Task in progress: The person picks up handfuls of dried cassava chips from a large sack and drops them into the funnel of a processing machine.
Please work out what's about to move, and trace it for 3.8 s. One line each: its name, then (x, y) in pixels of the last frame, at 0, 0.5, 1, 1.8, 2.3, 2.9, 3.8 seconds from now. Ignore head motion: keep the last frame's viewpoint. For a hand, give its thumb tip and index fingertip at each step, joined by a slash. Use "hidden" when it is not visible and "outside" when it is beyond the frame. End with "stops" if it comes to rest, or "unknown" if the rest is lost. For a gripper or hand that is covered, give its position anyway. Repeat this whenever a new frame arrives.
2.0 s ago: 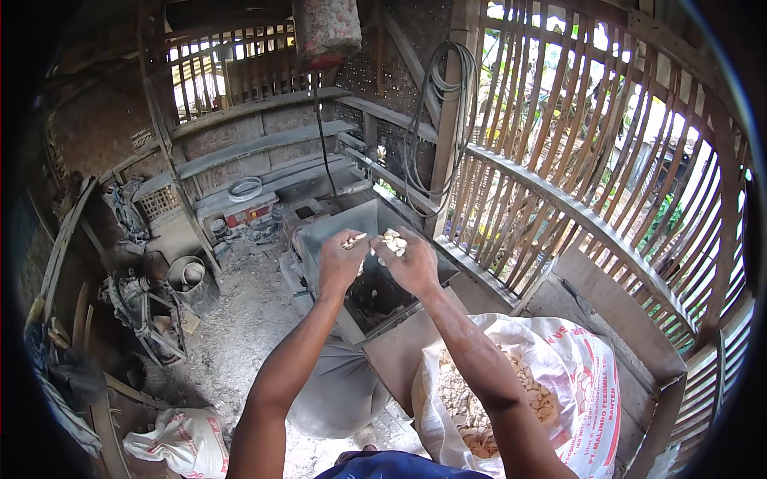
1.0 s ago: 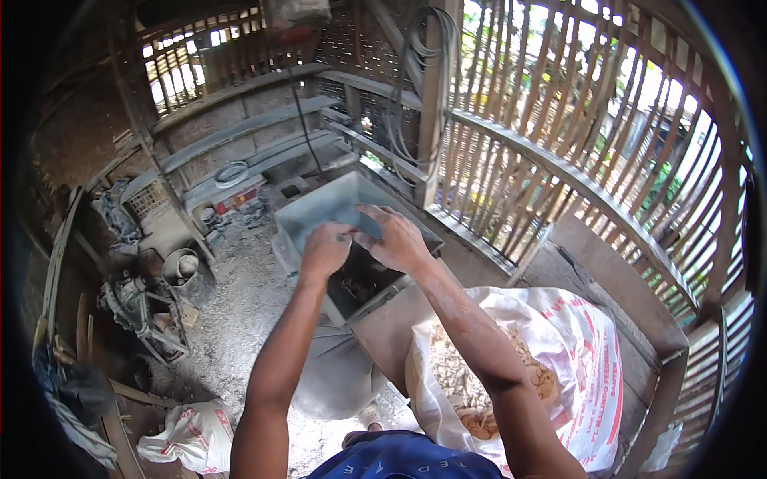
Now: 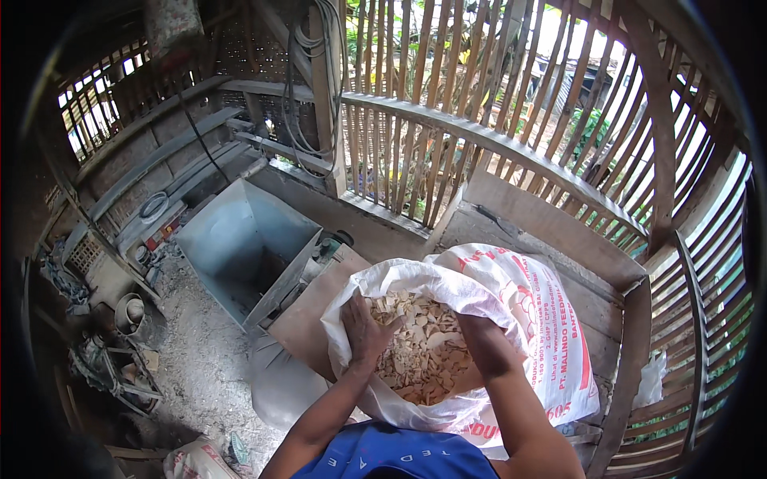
handful of dried cassava chips: hidden (401, 339) (407, 333) (416, 323) (345, 212) (252, 219) (243, 225)
left hand: (402, 319)/(357, 292) (406, 358)/(380, 311) (412, 339)/(389, 309) (396, 323)/(400, 306) (310, 212)/(315, 191) (234, 211)/(237, 215) (232, 229)/(229, 224)
right hand: (449, 326)/(455, 314) (398, 331)/(401, 311) (399, 340)/(410, 307) (404, 333)/(419, 305) (325, 223)/(339, 192) (239, 225)/(243, 209) (252, 230)/(253, 212)

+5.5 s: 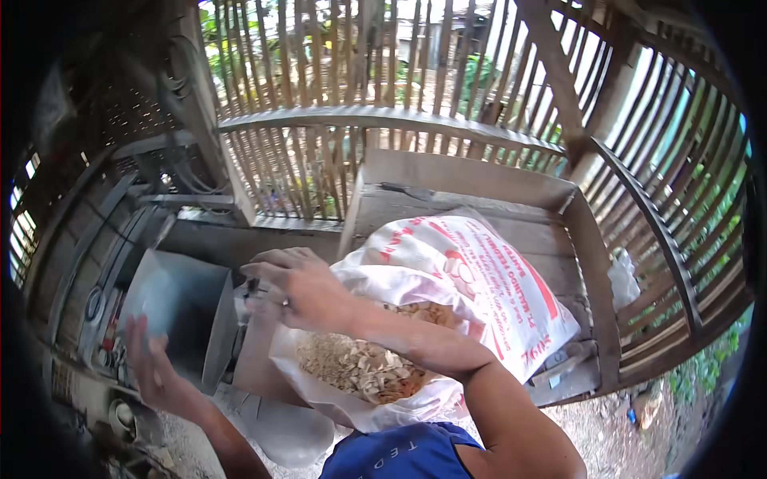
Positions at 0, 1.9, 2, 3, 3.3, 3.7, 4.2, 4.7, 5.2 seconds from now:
white sack with red print, holding cassava chips: (425, 317) (441, 305) (439, 307) (444, 269) (442, 315) (443, 306) (443, 305) (443, 304) (432, 306)
left hand: (153, 345)/(160, 333) (559, 259)/(536, 264) (558, 273)/(534, 265) (446, 339)/(449, 310) (433, 432)/(430, 399) (398, 309)/(372, 279) (418, 256)/(392, 228) (391, 286)/(366, 255) (380, 365)/(334, 325)
right hand: (262, 303)/(258, 268) (573, 271)/(575, 271) (576, 273)/(579, 270) (487, 325)/(486, 313) (445, 370)/(454, 342) (418, 306)/(432, 283) (382, 334)/(396, 304) (413, 291)/(426, 262) (387, 360)/(399, 305)

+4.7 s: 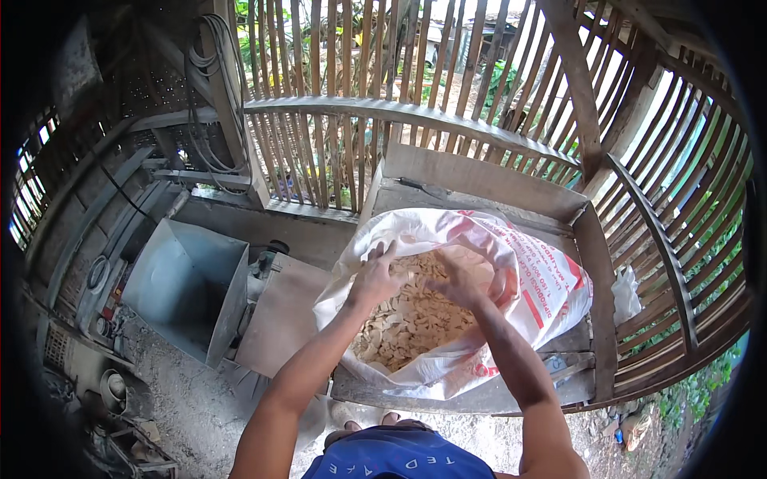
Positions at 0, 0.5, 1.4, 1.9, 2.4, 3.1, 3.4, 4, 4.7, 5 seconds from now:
handful of dried cassava chips: hidden (381, 325) (387, 309) (396, 301) (216, 226) (180, 272) (184, 272) (179, 275) (184, 283) (179, 283)
left hand: (401, 278)/(379, 245) (382, 355)/(341, 311) (375, 304)/(367, 293) (385, 301)/(375, 285) (203, 230)/(187, 209) (175, 282)/(164, 262) (175, 284)/(167, 266) (174, 278)/(166, 270) (176, 285)/(171, 279) (172, 290)/(164, 285)
right hand: (421, 285)/(436, 258) (390, 351)/(406, 298) (384, 308)/(389, 290) (396, 305)/(408, 279) (221, 227)/(232, 186) (184, 287)/(177, 249) (187, 284)/(183, 253) (184, 279)/(185, 254) (199, 279)/(185, 255) (198, 284)/(181, 255)

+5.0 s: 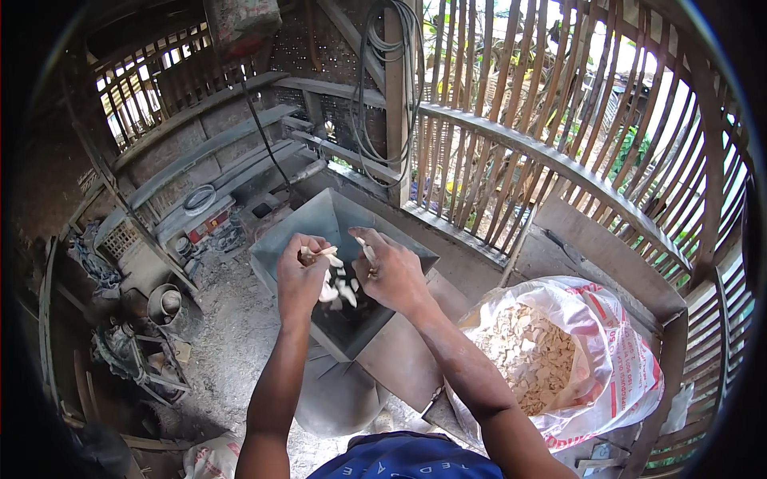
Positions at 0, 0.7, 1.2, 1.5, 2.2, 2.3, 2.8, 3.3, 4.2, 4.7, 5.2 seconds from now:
handful of dried cassava chips: hidden hidden hidden (498, 328) (519, 353) (522, 356) (542, 320) (349, 233) (347, 246) (353, 250) (357, 248)
left hand: (323, 260)/(317, 252) (318, 295)/(326, 287) (500, 336)/(478, 301) (505, 339)/(486, 303) (517, 340)/(513, 332) (523, 342)/(519, 334) (537, 313)/(534, 297) (331, 208)/(328, 202) (330, 244)/(324, 238) (337, 246)/(330, 242) (338, 253)/(337, 244)
right hand: (360, 268)/(354, 232) (455, 325)/(474, 294) (518, 316)/(532, 299) (498, 326)/(511, 302) (522, 349)/(527, 339) (526, 349)/(531, 340) (545, 319)/(553, 305) (352, 216)/(364, 204) (353, 242)/(364, 235) (358, 244)/(370, 233) (365, 244)/(372, 230)

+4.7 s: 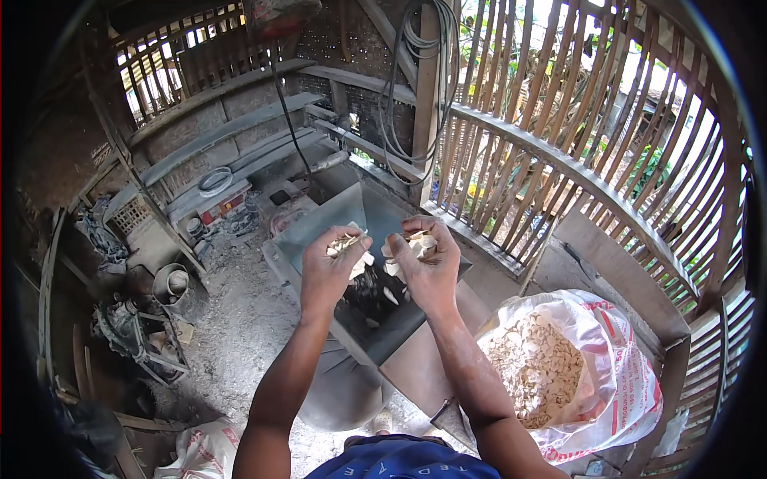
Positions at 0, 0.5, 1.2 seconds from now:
right hand: (390, 243)/(402, 233) (396, 244)/(405, 231) (408, 236)/(403, 227)

